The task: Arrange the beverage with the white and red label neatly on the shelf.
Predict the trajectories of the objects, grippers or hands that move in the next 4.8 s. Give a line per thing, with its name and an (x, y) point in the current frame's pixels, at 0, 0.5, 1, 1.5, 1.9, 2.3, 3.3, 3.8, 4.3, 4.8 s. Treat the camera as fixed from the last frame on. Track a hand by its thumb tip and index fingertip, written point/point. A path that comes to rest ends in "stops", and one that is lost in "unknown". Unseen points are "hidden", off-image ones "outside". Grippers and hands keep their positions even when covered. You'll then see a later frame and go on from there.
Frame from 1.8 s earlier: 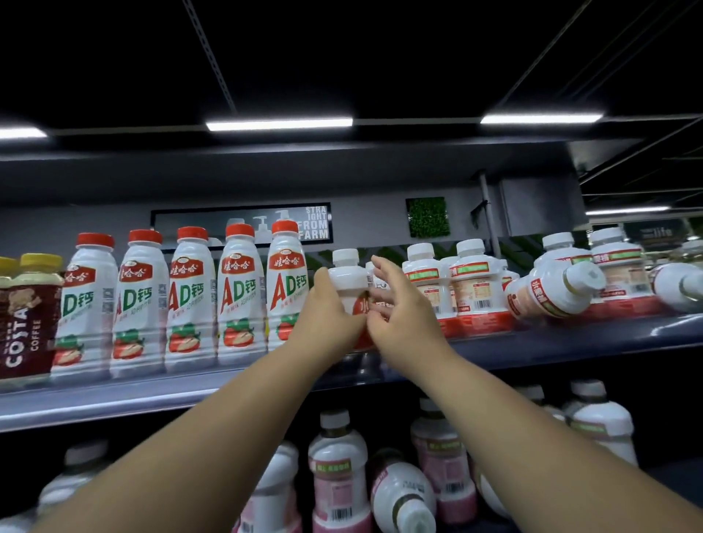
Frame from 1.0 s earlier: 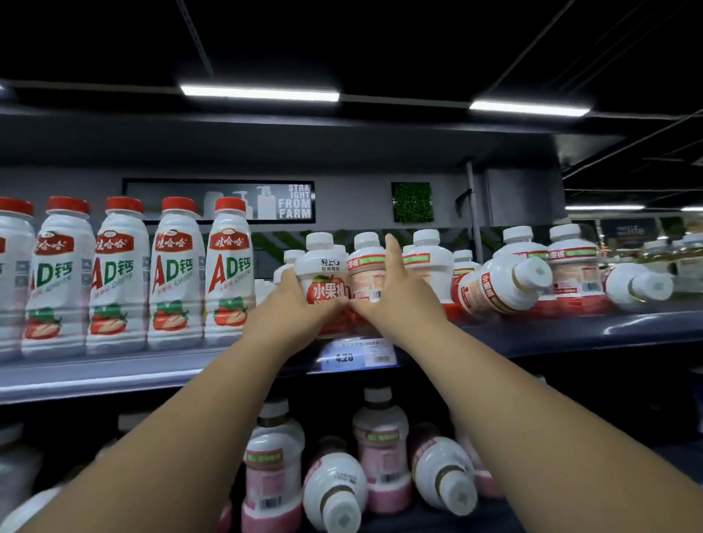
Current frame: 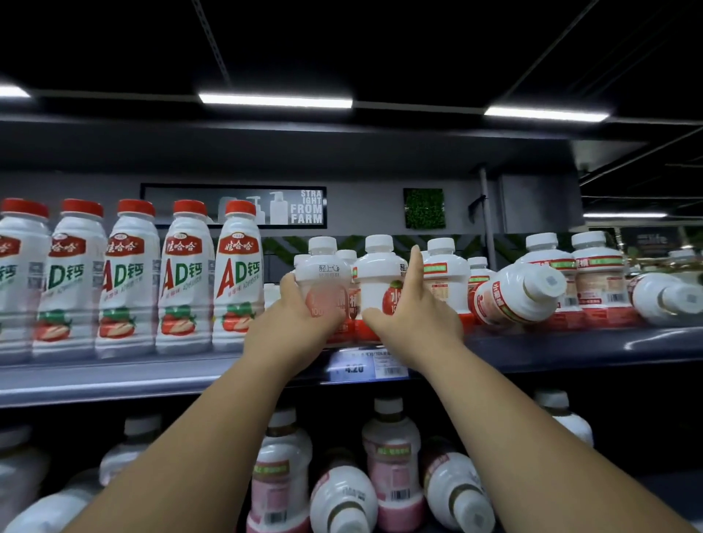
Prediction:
white bottle with red apple label: (445, 282) (445, 282) (445, 282) (445, 282) (445, 282) (453, 283) (431, 285) (441, 285) (460, 285) (460, 285)
white bottle with red apple label: (517, 293) (517, 293) (517, 293) (517, 293) (517, 293) (521, 291) (496, 282) (509, 282) (525, 282) (513, 283)
left hand: (340, 305)/(300, 277) (346, 306)/(303, 278) (341, 302)/(294, 269) (357, 310)/(317, 252) (481, 299)/(460, 241) (517, 320)/(485, 256) (465, 302)/(428, 230) (489, 305)/(426, 239) (513, 306)/(445, 245) (524, 312)/(446, 261)
right hand: (360, 308)/(419, 244) (361, 304)/(408, 259) (364, 304)/(404, 249) (375, 315)/(402, 252) (498, 262)/(489, 217) (526, 305)/(521, 261) (498, 241)/(505, 216) (499, 298)/(525, 236) (521, 302)/(564, 239) (518, 300)/(546, 244)

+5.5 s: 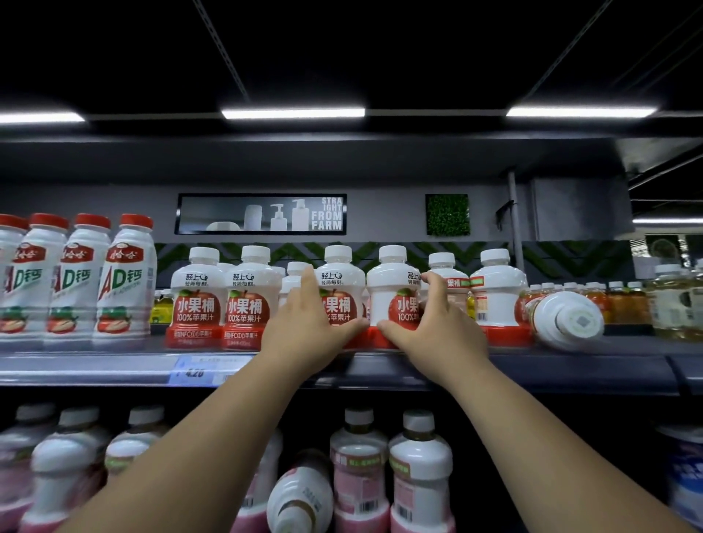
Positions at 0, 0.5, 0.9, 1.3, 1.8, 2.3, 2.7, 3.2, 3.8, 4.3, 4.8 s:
white bottle with red apple label: (337, 297) (308, 297) stops
white bottle with red apple label: (393, 297) (370, 297) (364, 296) stops
left hand: (367, 316)/(312, 263) (293, 320)/(258, 262) (227, 309)/(172, 259) (214, 313)/(173, 265) (290, 310)/(264, 249) (477, 320)/(454, 257) (495, 315)/(420, 262) (491, 311)/(418, 280) (493, 316)/(419, 275) (477, 321)/(415, 289) (497, 324)/(429, 287)
right hand: (379, 317)/(427, 268) (352, 319)/(397, 269) (343, 315)/(391, 264) (335, 311)/(384, 263) (348, 323)/(384, 268) (488, 329)/(505, 278) (520, 308)/(539, 253) (488, 323)/(535, 269) (495, 321)/(536, 277) (489, 328)/(531, 286) (493, 330)/(519, 290)

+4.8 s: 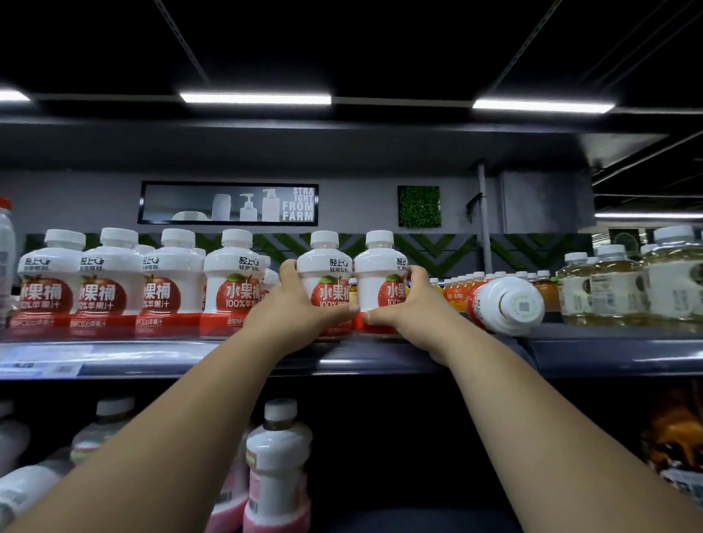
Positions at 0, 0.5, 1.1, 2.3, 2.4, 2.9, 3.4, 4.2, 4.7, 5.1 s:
white bottle with red apple label: (325, 281) (322, 282) (312, 282) (290, 276) stops
white bottle with red apple label: (381, 281) (379, 282) (369, 281) (350, 280) stops
white bottle with red apple label: (505, 306) (505, 306) (505, 306) (482, 299) (488, 302) (476, 283) (461, 283) (400, 284) stops
left hand: (359, 309)/(306, 272) (350, 304)/(289, 250) (337, 295)/(283, 247) (465, 322)/(445, 260) (490, 322)/(471, 260) (535, 308)/(498, 256) (483, 289)/(467, 249) (365, 295)/(348, 239) stops
right hand: (359, 315)/(397, 276) (353, 319)/(401, 276) (359, 313)/(392, 269) (470, 311)/(487, 253) (500, 321)/(507, 264) (514, 246)/(514, 239) (486, 308)/(499, 246) (393, 303)/(428, 242) (392, 319)/(433, 249) (390, 317)/(437, 252)

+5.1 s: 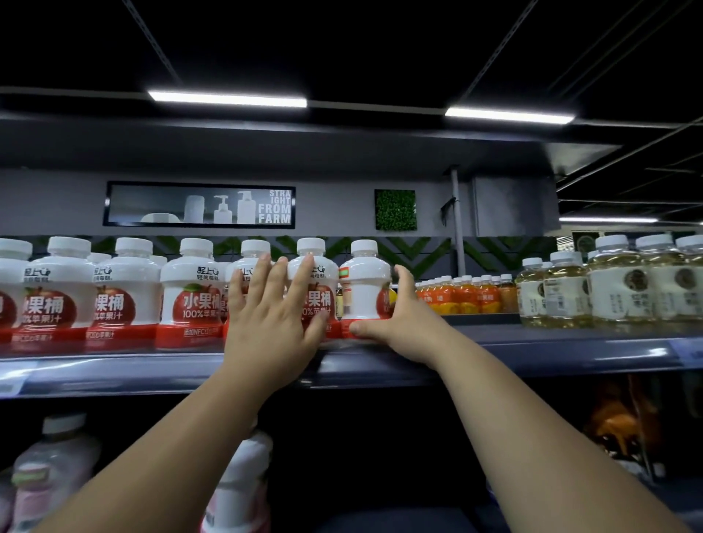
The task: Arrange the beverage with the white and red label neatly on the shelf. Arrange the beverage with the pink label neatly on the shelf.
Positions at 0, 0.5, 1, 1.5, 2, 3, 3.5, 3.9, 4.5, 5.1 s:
white bottle with pink label: (242, 486) (242, 486) (242, 486) (242, 486) (242, 486) (242, 486) (242, 486) (238, 480) (340, 478) (356, 471)
left hand: (325, 306)/(306, 253) (324, 306)/(305, 251) (325, 307)/(305, 253) (324, 308)/(304, 254) (324, 308)/(304, 254) (236, 493)/(234, 415) outside/(179, 492) outside/(208, 463) outside/(320, 428) outside/(256, 440)
right hand: (350, 326)/(397, 261) (347, 329)/(383, 274) (350, 327)/(383, 266) (347, 329)/(381, 267) (349, 329)/(378, 270) (291, 475)/(299, 424) outside/(253, 486) outside/(278, 434) outside/(366, 425) (284, 517)/(300, 438)

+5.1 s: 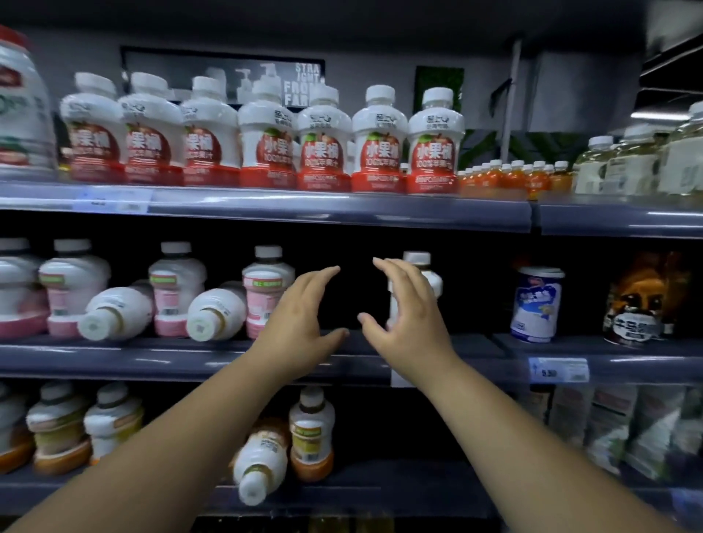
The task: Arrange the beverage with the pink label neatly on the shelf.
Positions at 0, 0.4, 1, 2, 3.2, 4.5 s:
white bottle with pink label: (418, 288) (418, 288) (418, 288) (416, 298) (404, 300) (418, 300)
white bottle with pink label: (267, 291) (267, 291) (317, 295) (363, 300) stops
white bottle with pink label: (218, 313) (218, 313) (218, 313) (218, 313) (265, 306) (315, 296)
left hand: (346, 330)/(336, 266) (272, 318)/(251, 257) (329, 316)/(295, 262) (386, 325)/(346, 282) (228, 345)/(238, 286) (336, 324)/(303, 294)
right hand: (362, 315)/(375, 263) (263, 315)/(292, 258) (332, 318)/(345, 268) (392, 335)/(440, 266) (257, 337)/(266, 304) (401, 324)/(442, 266)

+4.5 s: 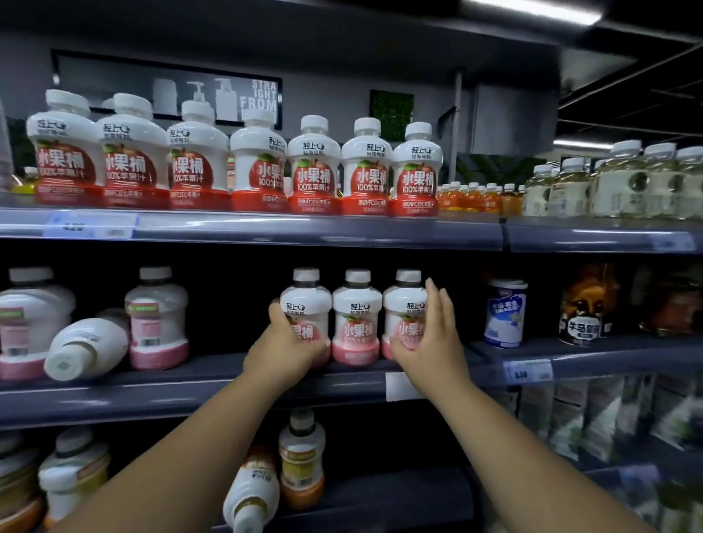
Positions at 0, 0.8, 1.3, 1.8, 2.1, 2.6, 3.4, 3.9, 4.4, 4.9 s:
white bottle with pink label: (156, 319) (156, 319) (156, 319) (157, 316) (175, 318) (211, 321) (196, 319) (186, 319) (212, 319) (248, 320)
white bottle with pink label: (88, 347) (88, 347) (88, 347) (90, 340) (102, 315) (159, 319) (155, 319) (142, 319) (162, 320) (197, 319)
left hand: (329, 343)/(292, 315) (326, 365)/(278, 296) (181, 379)/(153, 319) (63, 374)/(72, 342) (98, 306)/(94, 286) (170, 339)/(152, 313) (163, 353)/(155, 328) (160, 359)/(123, 278) (175, 357)/(146, 292) (208, 363)/(183, 296)
right hand: (391, 339)/(426, 282) (368, 364)/(381, 302) (215, 359)/(220, 309) (116, 340)/(186, 294) (141, 339)/(212, 283) (183, 347)/(233, 304) (157, 362)/(232, 298) (157, 363)/(201, 281) (200, 353)/(231, 282) (253, 363)/(277, 313)

